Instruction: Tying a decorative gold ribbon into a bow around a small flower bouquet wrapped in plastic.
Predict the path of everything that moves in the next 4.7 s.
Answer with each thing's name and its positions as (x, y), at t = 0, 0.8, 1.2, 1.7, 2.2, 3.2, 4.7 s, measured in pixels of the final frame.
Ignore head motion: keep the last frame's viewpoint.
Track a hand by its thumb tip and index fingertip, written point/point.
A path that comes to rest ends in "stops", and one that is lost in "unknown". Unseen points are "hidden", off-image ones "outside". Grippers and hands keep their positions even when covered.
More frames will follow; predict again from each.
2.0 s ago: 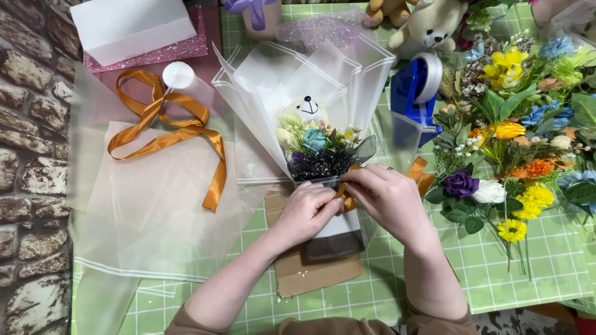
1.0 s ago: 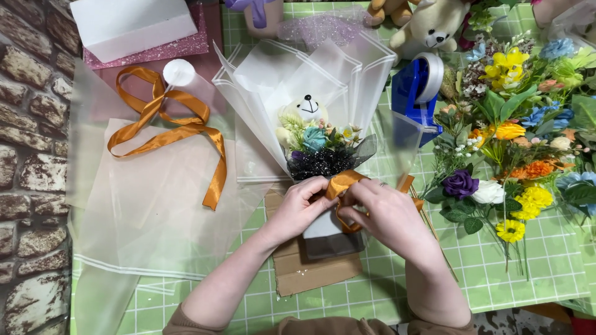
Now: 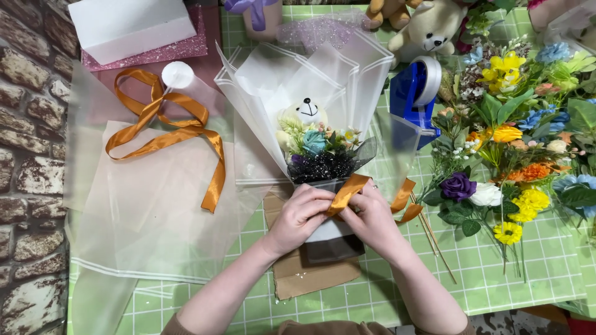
gold satin ribbon: (346, 194) (350, 199) (338, 204) (336, 207) (329, 210) stops
left hand: (334, 209)/(334, 209) (325, 216)/(325, 221) (305, 220)/(305, 224) (284, 216)/(281, 227) (215, 225)/(216, 201) (232, 222)/(234, 214) (302, 219)/(302, 217)
right hand: (337, 205)/(341, 209) (349, 204)/(353, 197) (361, 206)/(356, 193) (386, 206)/(382, 210) (398, 204)/(396, 195) (386, 198)/(383, 180) (351, 203)/(350, 200)

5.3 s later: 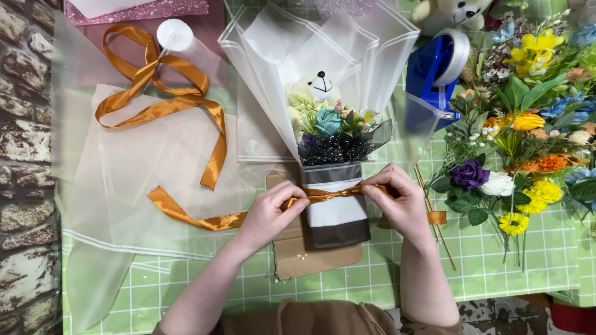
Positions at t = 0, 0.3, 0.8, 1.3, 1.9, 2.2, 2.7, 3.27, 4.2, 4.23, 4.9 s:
left hand: (307, 199)/(305, 203) (304, 200)/(303, 202) (305, 202)/(304, 201) (306, 201)/(304, 201) (303, 201)/(302, 203) (302, 199)/(302, 201) (301, 200)/(301, 199) (300, 199)/(299, 199) (321, 236)/(299, 188) (325, 242)/(300, 188) (326, 253)/(300, 190)
right hand: (362, 186)/(362, 183) (366, 190)/(366, 185) (371, 191)/(375, 187) (366, 188)/(368, 188) (371, 183)/(376, 183) (371, 185)/(375, 184) (372, 181)/(377, 179) (370, 180)/(377, 180) (363, 215)/(362, 175) (362, 220)/(363, 173) (361, 243)/(360, 181)

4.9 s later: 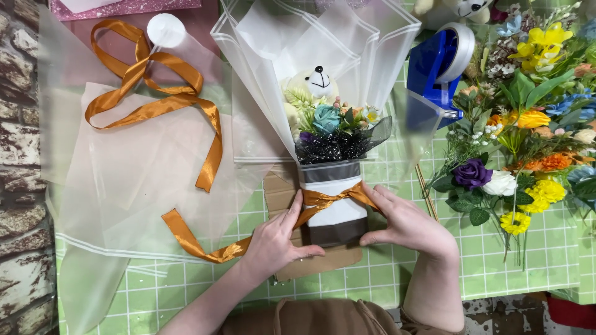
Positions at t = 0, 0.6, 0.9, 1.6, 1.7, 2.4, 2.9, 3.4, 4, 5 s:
gold satin ribbon: (334, 196) (332, 192) (331, 189) stops
left hand: (326, 255)/(298, 192) (300, 207)/(297, 197) (297, 198)/(296, 195) (291, 192)/(295, 190) (290, 191)/(296, 188) (299, 191)/(299, 193) stops
right hand: (361, 245)/(360, 181) (366, 195)/(364, 183) (366, 179)/(368, 179) (368, 175)/(370, 173) (366, 178)/(369, 173) (368, 171)/(371, 169) (371, 173)/(375, 171) (371, 172)/(375, 171) (368, 172)/(371, 170) (362, 171)/(357, 168)

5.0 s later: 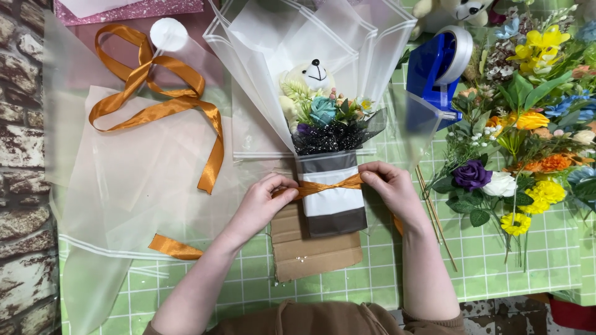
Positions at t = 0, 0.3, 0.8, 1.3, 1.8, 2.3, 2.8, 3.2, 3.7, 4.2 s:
wrapped teddy bear flower bouquet: (323, 115) (324, 115) (315, 115) (309, 111) (301, 112) (298, 108) (307, 105) (303, 107) stops
gold satin ribbon: (332, 186) (332, 186) (335, 191) (337, 187) (337, 187) (335, 181) (337, 174) stops
left hand: (295, 193)/(298, 188) (295, 191)/(300, 185) (300, 196)/(301, 189) (307, 197)/(307, 200) (308, 202)/(307, 200) (309, 200)/(314, 188) (314, 196)/(314, 187) (316, 198)/(319, 189) (317, 199)/(318, 190) (318, 202)/(317, 196)
right hand: (362, 173)/(357, 170) (360, 174)/(350, 172) (358, 171)/(351, 170) (361, 172)/(353, 171) (362, 176)/(355, 169) (355, 179)/(349, 165) (363, 189)/(358, 179) (365, 197)/(360, 187) (362, 201)/(358, 193) (358, 203)/(355, 197)

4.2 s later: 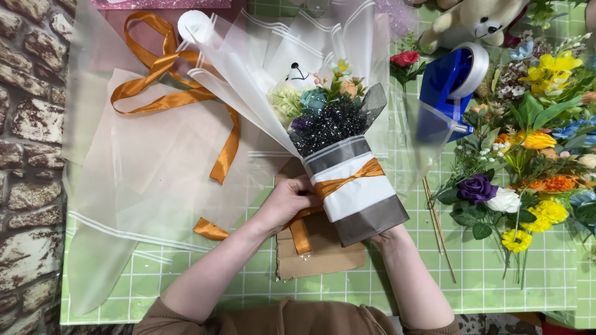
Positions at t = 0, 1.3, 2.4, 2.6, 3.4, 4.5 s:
wrapped teddy bear flower bouquet: (315, 110) (314, 112) (307, 115) (304, 116) (305, 131) (320, 141)
gold satin ribbon: (348, 180) (349, 179) (344, 181) (340, 184) (326, 206) (308, 212)
left hand: (328, 203)/(326, 196) (327, 202)/(323, 198) (326, 199)/(324, 195) (328, 201)/(323, 188) (314, 223)/(305, 211) (318, 230)/(294, 216)
right hand: (363, 209)/(361, 203) (356, 203)/(354, 201) (347, 201)/(347, 201) (340, 204)/(342, 205) (361, 218)/(363, 220) (323, 221)/(317, 214)

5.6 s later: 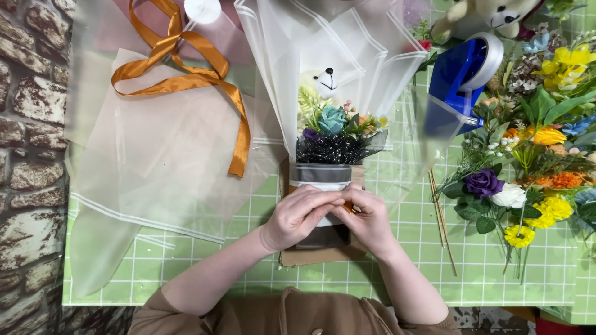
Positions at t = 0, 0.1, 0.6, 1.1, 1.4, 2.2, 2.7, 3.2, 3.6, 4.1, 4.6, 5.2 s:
wrapped teddy bear flower bouquet: (329, 124) (334, 123) (324, 122) (325, 124) (332, 125) (337, 109) (344, 110) stops
gold satin ribbon: (344, 203) (328, 198) (335, 195) (346, 194) (353, 194) (340, 180) (342, 181) (352, 185) (349, 180) (347, 180) (352, 182) (341, 183)
left hand: (331, 202)/(339, 189) (322, 196)/(326, 185) (321, 189)/(329, 187) (332, 189)/(340, 190) (340, 201)/(344, 197) (347, 180)/(353, 179) (346, 175)/(351, 170) (344, 196)/(357, 188) (346, 197)/(361, 192) (342, 186)/(349, 184) (341, 185)/(344, 185) (327, 189)/(330, 190)
right hand: (326, 203)/(329, 202) (327, 203)/(328, 200) (333, 201)/(340, 188) (324, 207)/(317, 206) (324, 208)/(321, 203) (354, 177)/(354, 174) (347, 190)/(349, 183) (352, 178)/(356, 181) (352, 179)/(349, 178) (349, 184)/(352, 181) (346, 188)/(352, 173) (363, 179)/(369, 175)

